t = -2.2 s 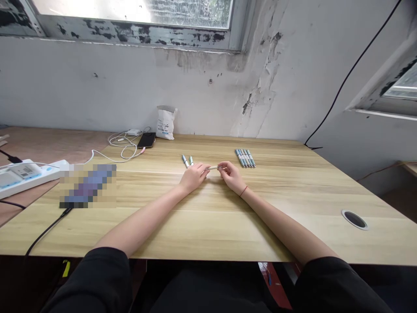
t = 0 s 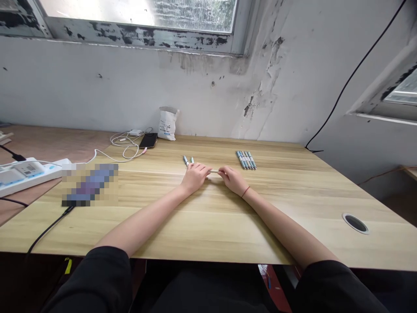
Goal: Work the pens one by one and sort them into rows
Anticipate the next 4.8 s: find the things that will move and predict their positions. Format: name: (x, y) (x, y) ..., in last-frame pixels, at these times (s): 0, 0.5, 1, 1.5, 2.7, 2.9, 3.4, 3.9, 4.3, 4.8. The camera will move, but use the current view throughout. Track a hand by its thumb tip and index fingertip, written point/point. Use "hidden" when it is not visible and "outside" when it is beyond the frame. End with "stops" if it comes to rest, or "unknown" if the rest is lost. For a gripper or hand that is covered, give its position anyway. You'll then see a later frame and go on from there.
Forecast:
yellow-green and white pen: (208, 170) (208, 171) (243, 145) (255, 160) stops
mint green and white pen: (193, 162) (193, 162) (194, 168) (195, 173) (200, 175) (208, 172) (224, 155) (219, 156) (218, 158) (212, 168)
light blue and white pen: (186, 162) (186, 162) (186, 162) hidden hidden (204, 164) stops
left hand: (209, 173)/(212, 170) (207, 172)/(212, 174) (209, 172)/(216, 163) (197, 164)/(198, 162) (203, 170)/(203, 168) (206, 172)/(210, 168) (206, 174)/(206, 172) (206, 178)/(208, 169) (202, 176)/(210, 171) (210, 172)/(215, 162)
right hand: (220, 173)/(219, 175) (219, 174)/(220, 180) (248, 157)/(247, 159) (260, 163)/(260, 168) (203, 185)/(211, 183) (209, 179)/(211, 180) (234, 163)/(231, 169) (230, 164)/(229, 168) (230, 164)/(229, 168) (224, 167)/(222, 167)

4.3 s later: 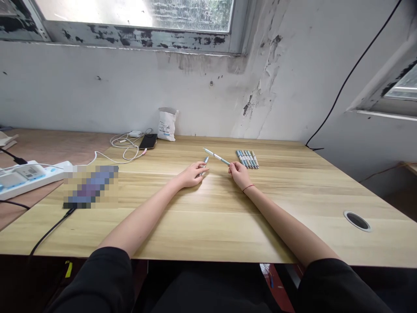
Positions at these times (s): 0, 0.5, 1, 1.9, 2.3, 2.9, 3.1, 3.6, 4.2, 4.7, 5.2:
mint green and white pen: (218, 157) (212, 168) (204, 171) (210, 175) (205, 174) (210, 178) (210, 176) (205, 175) stops
left hand: (202, 176)/(210, 171) (210, 172)/(215, 161) (209, 173)/(215, 170) (217, 176)/(218, 175) (210, 174)/(216, 173) (217, 177)/(218, 179) (216, 176)/(216, 178) (213, 175)/(217, 176) (205, 176)/(212, 174) (211, 176)/(214, 173) (211, 175)/(214, 172)
right hand: (230, 163)/(229, 168) (224, 166)/(222, 166) (219, 172)/(216, 175) (228, 172)/(221, 174) (222, 174)/(218, 174) (227, 174)/(221, 177) (225, 173)/(219, 176) (223, 173)/(220, 177) (217, 175)/(216, 173) stops

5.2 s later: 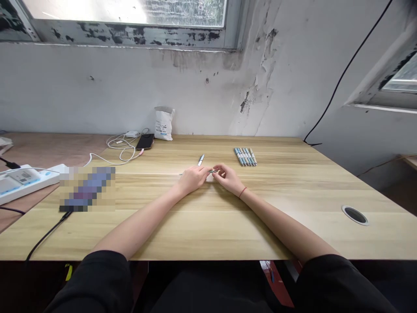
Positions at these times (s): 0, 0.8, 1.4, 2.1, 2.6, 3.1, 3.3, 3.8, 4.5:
right hand: (213, 173)/(213, 169) (215, 170)/(215, 169) (216, 168)/(215, 170) (216, 169)/(214, 170) (215, 169)/(214, 170) (219, 167)/(216, 167) (217, 168)/(218, 167) (215, 170)/(215, 168) (218, 165)/(217, 176)

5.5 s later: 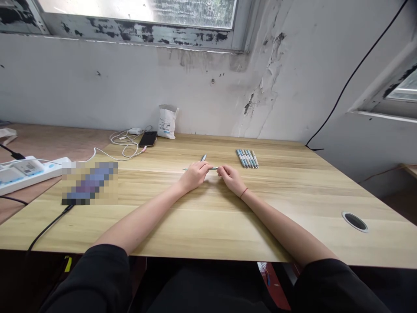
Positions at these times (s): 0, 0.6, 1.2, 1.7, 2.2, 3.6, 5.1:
mint green and white pen: (205, 169) (206, 169) (206, 169) (205, 169) (204, 168) (257, 158) (258, 158)
light blue and white pen: (203, 159) (203, 159) (203, 159) (203, 159) (203, 159) (203, 165) (213, 164)
left hand: (208, 172)/(213, 169) (208, 173)/(214, 170) (207, 172)/(214, 170) (206, 173)/(214, 170) (208, 172)/(215, 172) (198, 168)/(205, 166) (209, 168)/(206, 168)
right hand: (219, 168)/(218, 174) (218, 170)/(217, 173) (219, 170)/(218, 175) (218, 171)/(218, 177) (215, 176)/(215, 176) (260, 159)/(257, 160) (227, 161)/(225, 172)

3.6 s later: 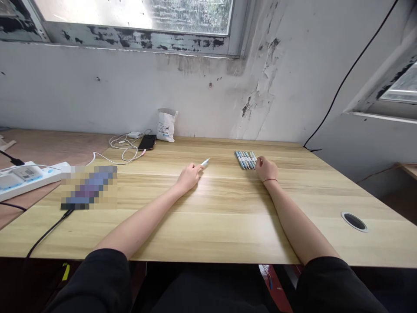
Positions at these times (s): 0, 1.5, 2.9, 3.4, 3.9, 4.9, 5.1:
light blue and white pen: (202, 167) (212, 167) (202, 174) stops
left hand: (197, 171)/(204, 168) (209, 170)/(205, 170) (210, 176)/(214, 172) stops
right hand: (259, 161)/(256, 161) (226, 163)/(225, 174) (216, 174)/(214, 173) (216, 173)/(215, 173) (215, 173)/(215, 176) (218, 172)/(218, 171) (220, 170)/(220, 171)

